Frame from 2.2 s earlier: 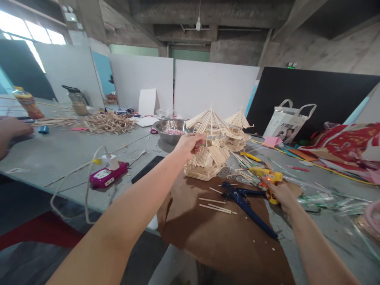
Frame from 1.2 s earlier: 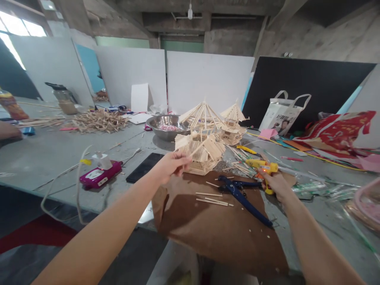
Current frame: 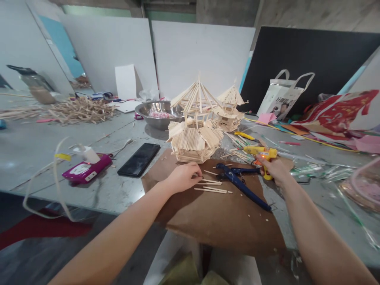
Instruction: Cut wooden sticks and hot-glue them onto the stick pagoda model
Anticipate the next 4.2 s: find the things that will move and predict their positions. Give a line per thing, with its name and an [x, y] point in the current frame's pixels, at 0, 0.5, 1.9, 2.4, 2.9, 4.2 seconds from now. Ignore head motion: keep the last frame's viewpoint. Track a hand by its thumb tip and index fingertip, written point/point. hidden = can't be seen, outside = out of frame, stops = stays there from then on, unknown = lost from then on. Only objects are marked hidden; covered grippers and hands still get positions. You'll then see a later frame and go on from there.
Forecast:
short wooden stick: [210, 173] [213, 174] [194, 127] [194, 124] [195, 122] [196, 119]
left hand: [199, 178]/[199, 179] [203, 173]/[206, 175] [194, 124]/[190, 131] [192, 115]/[195, 122] [192, 112]/[194, 117] [192, 112]/[195, 114]

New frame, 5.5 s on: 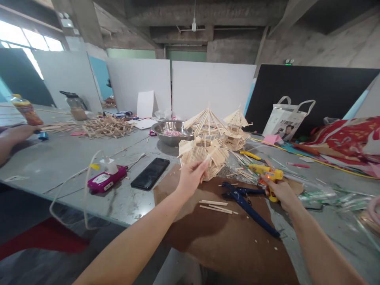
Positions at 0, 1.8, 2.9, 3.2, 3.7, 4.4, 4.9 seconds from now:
yellow hot glue gun: [268, 173] [282, 169] [282, 168] [280, 167] [272, 168] stops
short wooden stick: [210, 157] hidden hidden hidden [251, 184] stops
left hand: [207, 163]/[210, 169] [237, 173]/[237, 174] [235, 176]/[237, 174] [240, 175]/[240, 178] [261, 179]/[254, 185] [259, 180]/[254, 185] [259, 183]/[253, 188]
right hand: [260, 176]/[262, 182] [269, 171]/[273, 170] [270, 171]/[273, 168] [269, 170]/[271, 168] [260, 172]/[260, 171] [262, 171]/[265, 168] [259, 172]/[263, 169]

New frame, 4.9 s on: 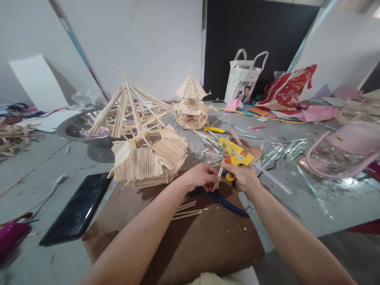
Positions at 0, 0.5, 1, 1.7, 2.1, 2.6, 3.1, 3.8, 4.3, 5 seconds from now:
yellow hot glue gun: [236, 154] [234, 159] [211, 163] stops
short wooden stick: [218, 175] [217, 176] [203, 187] [193, 195] stops
wooden stick: [220, 172] [212, 178] [140, 177] [120, 141] [118, 139] [120, 140] [125, 140] [129, 138] [130, 139] [119, 146]
left hand: [224, 180]/[219, 185] [209, 191]/[209, 195] [139, 190]/[141, 203] [124, 153]/[129, 161] [122, 147]/[123, 159] [121, 144]/[122, 156] [120, 145]/[123, 158] [118, 143]/[120, 159] [120, 146]/[119, 154] [117, 147]/[120, 157]
right hand: [223, 164]/[226, 158] [221, 168]/[226, 160] [199, 176]/[202, 169] [200, 173]/[203, 166] [200, 174]/[203, 167] stops

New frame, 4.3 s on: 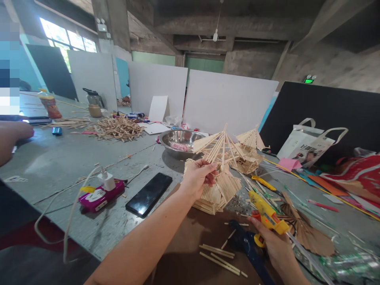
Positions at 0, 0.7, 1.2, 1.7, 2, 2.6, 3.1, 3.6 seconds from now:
yellow hot glue gun: [267, 215] [266, 214] [286, 205] [285, 207] [284, 207] [281, 209] [280, 211] [288, 208]
short wooden stick: [229, 239] [229, 239] [229, 239] [229, 239] [233, 232] [223, 191] [216, 166] [233, 178]
wooden stick: [224, 162] [215, 164] [229, 206] [222, 224] [219, 224] [214, 226] stops
left hand: [217, 164]/[211, 168] [215, 164]/[211, 171] [219, 216]/[214, 224] [218, 228]/[215, 226] [230, 240]/[230, 236] [222, 204]/[221, 206] [218, 167]/[216, 171] [234, 187]/[227, 196]
right hand: [253, 219]/[254, 214] [253, 219]/[254, 214] [271, 210]/[274, 207] [271, 210]/[274, 207] [270, 210]/[273, 208] [267, 211]/[269, 209] [266, 213]/[269, 209] [273, 209]/[274, 205]

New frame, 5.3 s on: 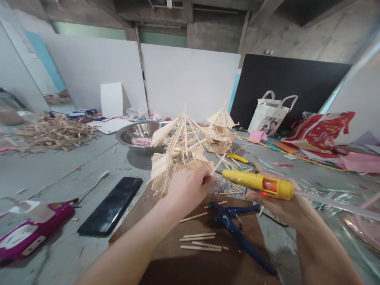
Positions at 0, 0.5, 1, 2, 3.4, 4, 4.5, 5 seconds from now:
yellow hot glue gun: hidden [260, 184] [266, 179] [280, 171] hidden [202, 146] [203, 146] [252, 137]
short wooden stick: [218, 165] [218, 165] [219, 165] [221, 166] [223, 180] [222, 177] [223, 178] [211, 162]
left hand: [212, 177]/[203, 186] [212, 178]/[203, 186] [211, 178]/[202, 185] [213, 178]/[205, 186] [223, 187]/[215, 190] [219, 185]/[214, 189] [219, 185]/[214, 188] [205, 174]/[197, 188]

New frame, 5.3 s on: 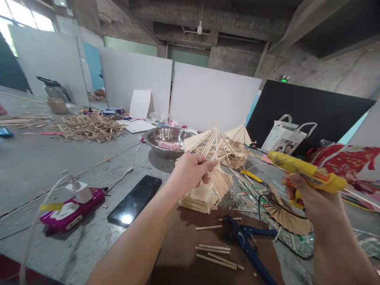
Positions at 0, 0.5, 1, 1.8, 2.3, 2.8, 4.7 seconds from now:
yellow hot glue gun: [306, 174] [298, 183] [295, 184] [248, 162] [242, 158] stops
short wooden stick: [216, 153] [211, 153] [210, 154] stops
left hand: [215, 162]/[210, 177] [209, 162]/[202, 179] [207, 162]/[198, 171] [207, 161]/[198, 168] [206, 160]/[198, 169] [209, 163]/[197, 171] [204, 163]/[194, 170]
right hand: [289, 173]/[289, 178] [283, 183]/[283, 187] [277, 184]/[276, 191] [237, 168]/[240, 170] [233, 163]/[237, 168] stops

